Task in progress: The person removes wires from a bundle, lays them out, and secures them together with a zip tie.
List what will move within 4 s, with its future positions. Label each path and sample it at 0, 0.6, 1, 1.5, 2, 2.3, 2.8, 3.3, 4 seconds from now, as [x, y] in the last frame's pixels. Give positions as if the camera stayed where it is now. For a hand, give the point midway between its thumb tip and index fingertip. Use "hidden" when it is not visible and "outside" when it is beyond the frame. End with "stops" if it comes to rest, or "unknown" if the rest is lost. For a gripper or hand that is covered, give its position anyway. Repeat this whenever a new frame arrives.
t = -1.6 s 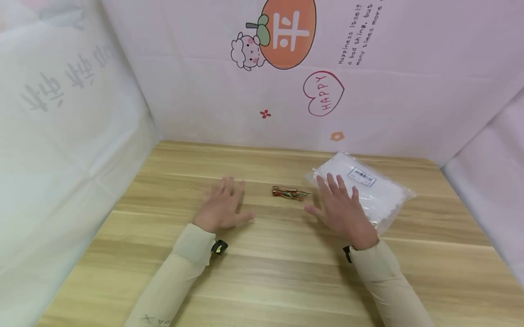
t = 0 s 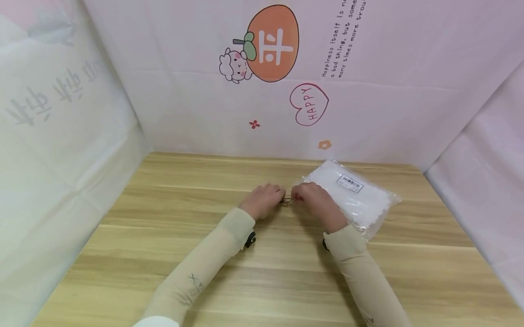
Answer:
bundle of colored wires: [287, 200] [284, 197] [280, 202] [278, 208] [262, 211] [261, 209] [253, 201] [252, 199] [238, 195]
green wire: hidden hidden hidden hidden hidden [270, 206] [275, 200] [278, 197] [275, 193]
left hand: [284, 200] [281, 202] [282, 207] [279, 215] [265, 216] [264, 215] [259, 210] [257, 207] [244, 200]
right hand: [299, 201] [296, 198] [290, 204] [282, 208] [291, 203] [282, 207] [296, 199] [304, 195] [319, 191]

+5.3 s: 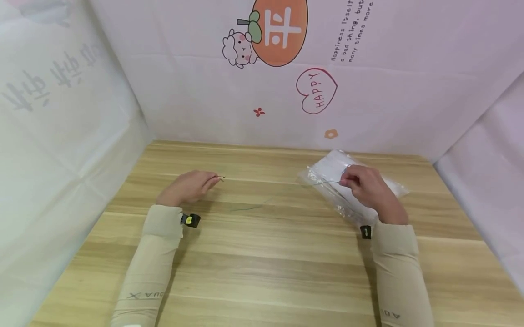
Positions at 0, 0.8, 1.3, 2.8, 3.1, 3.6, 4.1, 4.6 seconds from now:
bundle of colored wires: [217, 178] [236, 189] [244, 191] [265, 205] [257, 199] [252, 196] [247, 191] [235, 185]
green wire: [281, 193] [263, 200] [259, 203] stops
brown wire: hidden hidden hidden hidden [272, 195] [272, 193] [278, 186] [280, 181]
left hand: [222, 184] [239, 194] [246, 197] [268, 210] [260, 205] [256, 202] [252, 198] [244, 188]
right hand: [345, 184] [315, 195] [297, 198] [276, 200] [289, 192] [295, 190] [313, 180] [329, 178]

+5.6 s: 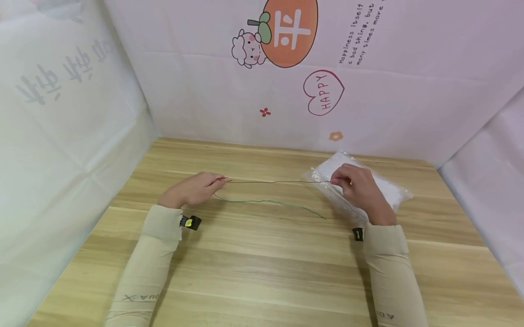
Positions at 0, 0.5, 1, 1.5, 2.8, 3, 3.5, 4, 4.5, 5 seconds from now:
bundle of colored wires: [223, 180] [217, 178] [208, 177] [209, 177] [270, 197] [273, 197] [274, 200] [270, 200] [269, 198] [258, 192]
brown wire: [278, 182] [276, 182] [271, 184] [276, 197] stops
black wire: hidden hidden hidden hidden hidden hidden [280, 199] [282, 198] [281, 197] [286, 189]
left hand: [229, 185] [220, 186] [212, 185] [212, 184] [271, 203] [275, 204] [276, 208] [274, 207] [271, 205] [260, 201]
right hand: [338, 181] [339, 183] [335, 189] [333, 193] [285, 200] [282, 201] [290, 201] [296, 201] [297, 197] [320, 186]

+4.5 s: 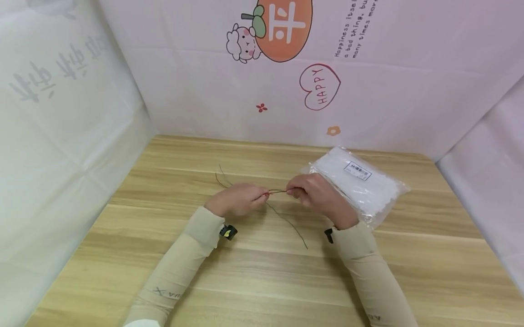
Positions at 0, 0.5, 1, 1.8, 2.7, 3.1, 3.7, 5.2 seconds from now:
bundle of colored wires: [265, 193] [255, 188] [237, 183] [231, 179] [218, 177] [209, 172] [208, 171] [212, 177]
black wire: [278, 193] [282, 185] [281, 180] [280, 178] [277, 178] [272, 177] [272, 177] [268, 190]
left hand: [268, 201] [257, 197] [241, 193] [235, 189] [225, 186] [215, 182] [211, 181] [216, 185]
right hand: [293, 193] [316, 181] [331, 178] [338, 177] [342, 179] [335, 181] [336, 183] [328, 194]

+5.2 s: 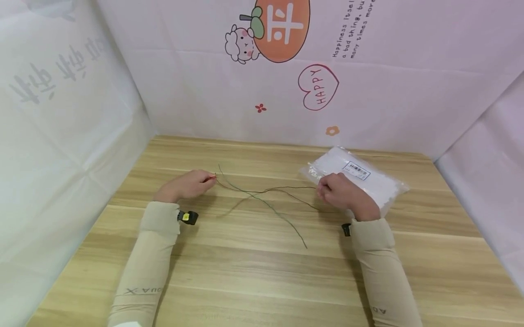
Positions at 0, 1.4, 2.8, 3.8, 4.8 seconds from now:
bundle of colored wires: [211, 177] [258, 205] [255, 196] [253, 202] [257, 205]
yellow wire: hidden [262, 201] [270, 193] [282, 190] [283, 192]
left hand: [215, 185] [262, 209] [256, 203] [258, 208] [256, 208]
right hand: [326, 193] [269, 204] [288, 196] [312, 182] [316, 182]

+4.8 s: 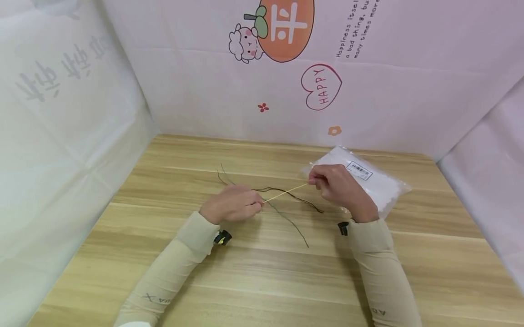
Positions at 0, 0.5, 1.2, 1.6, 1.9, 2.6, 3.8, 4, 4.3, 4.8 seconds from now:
bundle of colored wires: [260, 204] [260, 202] [250, 193] [243, 192] [244, 188] [239, 188] [230, 184] [237, 186] [248, 190] [263, 197]
yellow wire: [286, 192] [287, 189] [289, 182] [285, 180] [285, 183] [284, 182] [274, 191] [275, 191] [269, 191] [269, 191]
left hand: [259, 208] [264, 208] [254, 201] [251, 198] [247, 193] [243, 194] [239, 192] [242, 192] [251, 195] [265, 204]
right hand: [319, 182] [324, 183] [338, 179] [333, 182] [330, 182] [336, 179] [314, 196] [311, 195] [290, 196] [271, 201]

